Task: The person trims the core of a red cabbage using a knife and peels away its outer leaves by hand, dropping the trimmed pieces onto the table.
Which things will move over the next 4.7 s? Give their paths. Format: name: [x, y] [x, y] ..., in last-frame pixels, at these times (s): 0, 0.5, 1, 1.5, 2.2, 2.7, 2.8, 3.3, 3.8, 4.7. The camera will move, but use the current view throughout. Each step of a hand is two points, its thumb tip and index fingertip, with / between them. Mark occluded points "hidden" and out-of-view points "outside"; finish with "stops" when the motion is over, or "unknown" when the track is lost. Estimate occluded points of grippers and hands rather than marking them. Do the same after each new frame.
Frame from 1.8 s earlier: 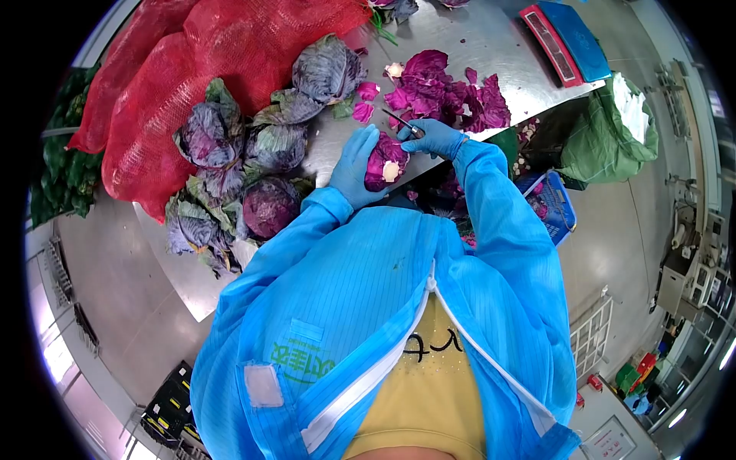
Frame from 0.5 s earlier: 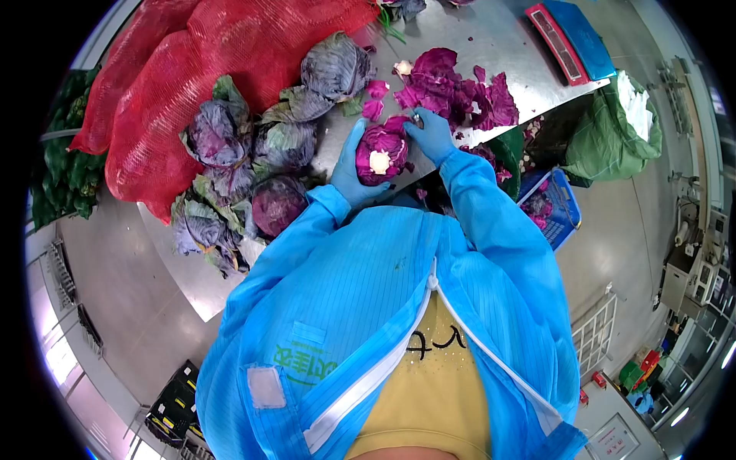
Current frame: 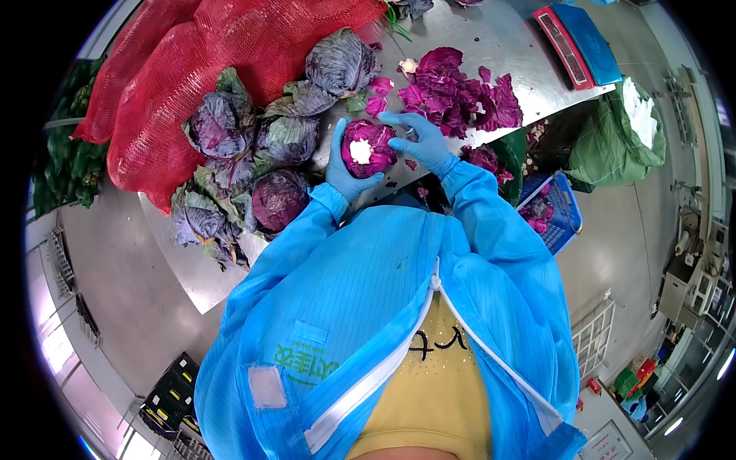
trimmed red cabbage head: [368, 149] [367, 146] [371, 139] [373, 137] [373, 134] [368, 135] [364, 137] [358, 142] [358, 143] [359, 148]
curved knife: [405, 131] [392, 115] [429, 114] [398, 109] [435, 123] [415, 128] [413, 124] [411, 121] [401, 114] [395, 135]
torn purple cabbage leaf: hidden hidden hidden [393, 130] [411, 127] [414, 119] [414, 119] hidden hidden hidden
left hand: [383, 180]/[342, 122] [380, 174]/[347, 118] [389, 169]/[350, 112] [386, 165]/[352, 108] [387, 159]/[349, 107] [382, 159]/[342, 112] [379, 158]/[340, 114] [378, 141]/[326, 124] [366, 139]/[331, 125] [374, 153]/[333, 137]
right hand: [389, 144]/[386, 118] [387, 143]/[389, 126] [415, 150]/[420, 142] [388, 138]/[393, 116] [423, 131]/[432, 128] [399, 135]/[409, 128] [396, 138]/[405, 130] [392, 137]/[395, 135] [376, 132]/[408, 101] [382, 143]/[387, 125]

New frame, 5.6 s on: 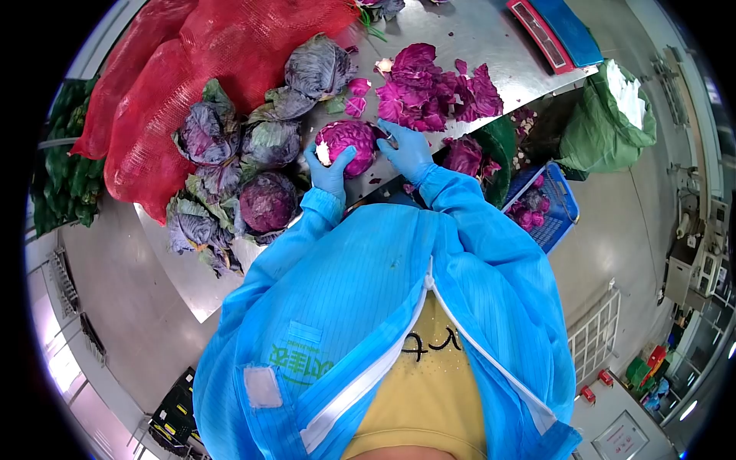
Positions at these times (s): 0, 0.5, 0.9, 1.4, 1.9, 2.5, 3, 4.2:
trimmed red cabbage head: [347, 147] [357, 157] [364, 144] [368, 147] [364, 145] [364, 143] [337, 144] [345, 146]
curved knife: [384, 133] [440, 101] [401, 124] [411, 97] [372, 123] [409, 96] [386, 110] [356, 134]
large purple cabbage leaf: [368, 140] [400, 113] [420, 103] hidden hidden hidden hidden hidden
left hand: [352, 148]/[320, 140] [334, 157]/[345, 139] [370, 169]/[352, 120] [381, 174]/[351, 121] [376, 177]/[349, 126] [366, 169]/[345, 117] [341, 143]/[321, 139] [367, 168]/[319, 125]
right hand: [374, 145]/[382, 123] [428, 102]/[433, 92] [384, 125]/[397, 125] [379, 124]/[388, 100] [368, 148]/[377, 125] [393, 119]/[401, 101] [372, 135]/[369, 125] [367, 147]/[366, 124]

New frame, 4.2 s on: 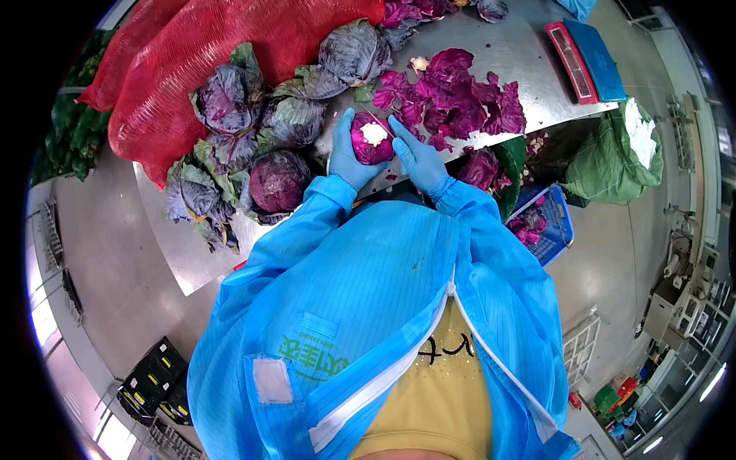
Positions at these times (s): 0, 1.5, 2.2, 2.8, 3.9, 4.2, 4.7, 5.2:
trimmed red cabbage head: [371, 138] [386, 135] [378, 143] [369, 146] [361, 141] stops
curved knife: [384, 128] [395, 115] [407, 113] [395, 107] [408, 125] [393, 125] [361, 144] [409, 136]
left hand: [389, 164]/[349, 111] [394, 160]/[363, 104] [388, 166]/[357, 115] [383, 169]/[349, 120] [379, 166]/[336, 115] [377, 167]/[336, 116] [382, 162]/[342, 117] [376, 161]/[332, 113]
right hand: [394, 143]/[396, 119] [407, 128]/[404, 123] [396, 128]/[404, 118] [383, 132]/[388, 133] [387, 133]/[400, 112] [374, 141]/[377, 119] [384, 147]/[381, 127] [393, 141]/[402, 123]

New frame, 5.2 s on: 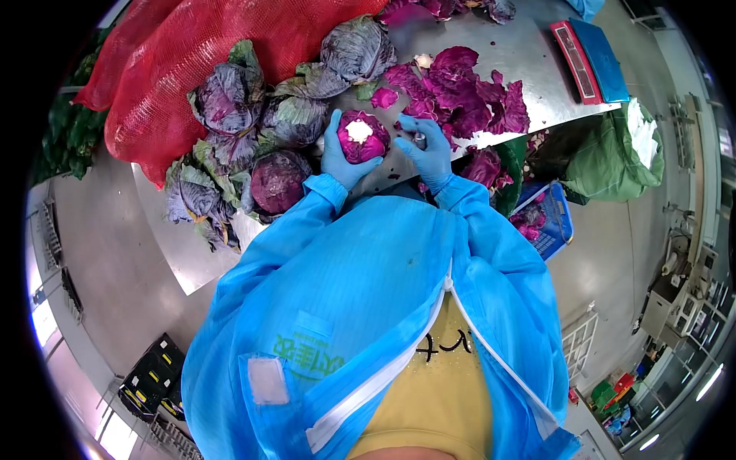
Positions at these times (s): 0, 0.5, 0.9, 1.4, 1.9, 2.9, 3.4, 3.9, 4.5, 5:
trimmed red cabbage head: [362, 138] [364, 146] [365, 141] [363, 140] [365, 138] [371, 134] [372, 136] [374, 134] stops
curved knife: [414, 137] [398, 137] [392, 125] [391, 111] [396, 111] [412, 109] [405, 109] [404, 105] [407, 127] [395, 114]
left hand: [379, 161]/[335, 112] [382, 174]/[343, 119] [382, 169]/[344, 115] [380, 168]/[347, 113] [380, 167]/[346, 114] [385, 160]/[356, 110] [385, 163]/[356, 109] [387, 163]/[358, 109] [391, 158]/[355, 110] [395, 157]/[364, 109]
right hand: [397, 141]/[406, 123] [386, 156]/[386, 136] [386, 152]/[388, 130] [383, 148]/[385, 132] [385, 147]/[387, 130] [395, 139]/[398, 124] [394, 143]/[401, 134] [388, 135]/[399, 133] [397, 131]/[406, 126] [400, 130]/[409, 127]

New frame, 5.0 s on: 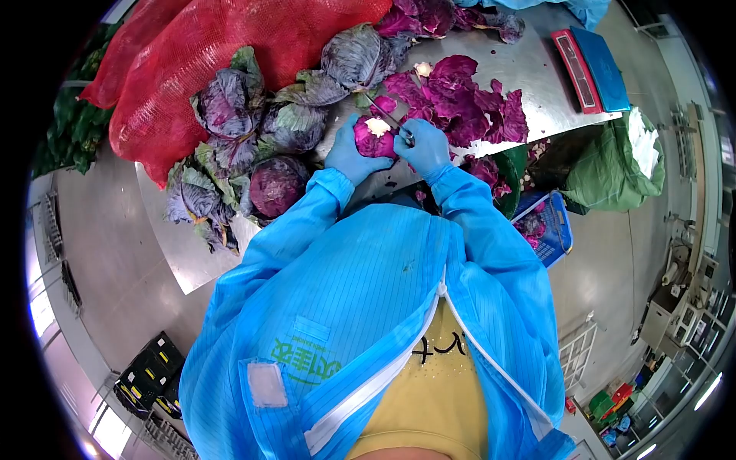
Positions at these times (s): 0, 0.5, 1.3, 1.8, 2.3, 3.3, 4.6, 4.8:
trimmed red cabbage head: [375, 138] [370, 139] [363, 136] [368, 141] [370, 147] [380, 155] [378, 147] [381, 147]
curved knife: [392, 122] [409, 122] [475, 124] [406, 125] [432, 133] [443, 116] [422, 136] [426, 128]
left hand: [392, 165]/[362, 117] [387, 159]/[353, 117] [351, 127]/[359, 122] [363, 135]/[364, 126] [389, 156]/[350, 128] [389, 169]/[369, 128] [375, 178]/[374, 109] [379, 182]/[377, 113]
right hand: [397, 138]/[407, 135] [391, 138]/[398, 129] [447, 124]/[455, 127] [386, 146]/[399, 122] [423, 136]/[428, 129] [427, 117]/[436, 109] [412, 146]/[409, 147] [417, 154]/[415, 155]

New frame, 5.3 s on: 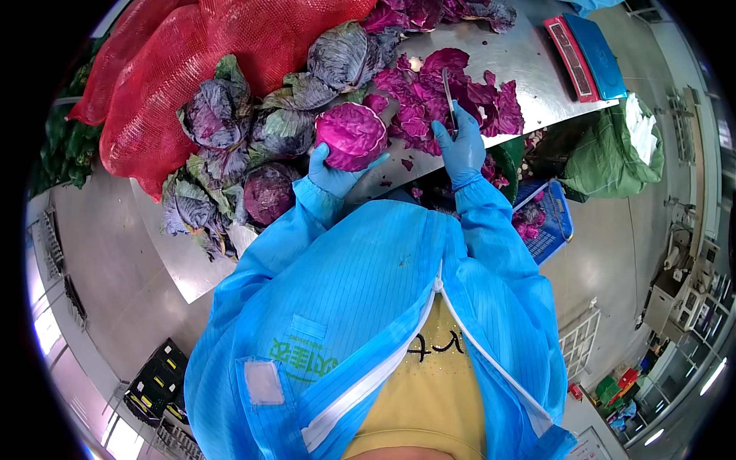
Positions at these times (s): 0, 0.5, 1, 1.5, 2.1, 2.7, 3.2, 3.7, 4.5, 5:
trimmed red cabbage head: [351, 137] [360, 141] [362, 143] [366, 149] [365, 145] [367, 157] [368, 160] [370, 155] [357, 156] [359, 148]
curved knife: [451, 109] [405, 133] [419, 120] [422, 124] [400, 133] [406, 135] [434, 103] [419, 121] [455, 120] [405, 128]
left hand: [324, 144]/[355, 120] [343, 155]/[355, 125] [338, 143]/[359, 127] [328, 142]/[362, 126] [369, 145]/[343, 130] [367, 151]/[349, 127] [333, 150]/[372, 140] [369, 168]/[362, 113] [316, 149]/[373, 130] [326, 142]/[362, 126]
right hand: [436, 123]/[453, 106] [390, 150]/[394, 140] [414, 149]/[421, 139] [400, 144]/[398, 124] [384, 162]/[403, 131] [420, 142]/[428, 137] [416, 119]/[430, 102] [398, 151]/[408, 131] [434, 114]/[445, 101] [388, 159]/[394, 144]

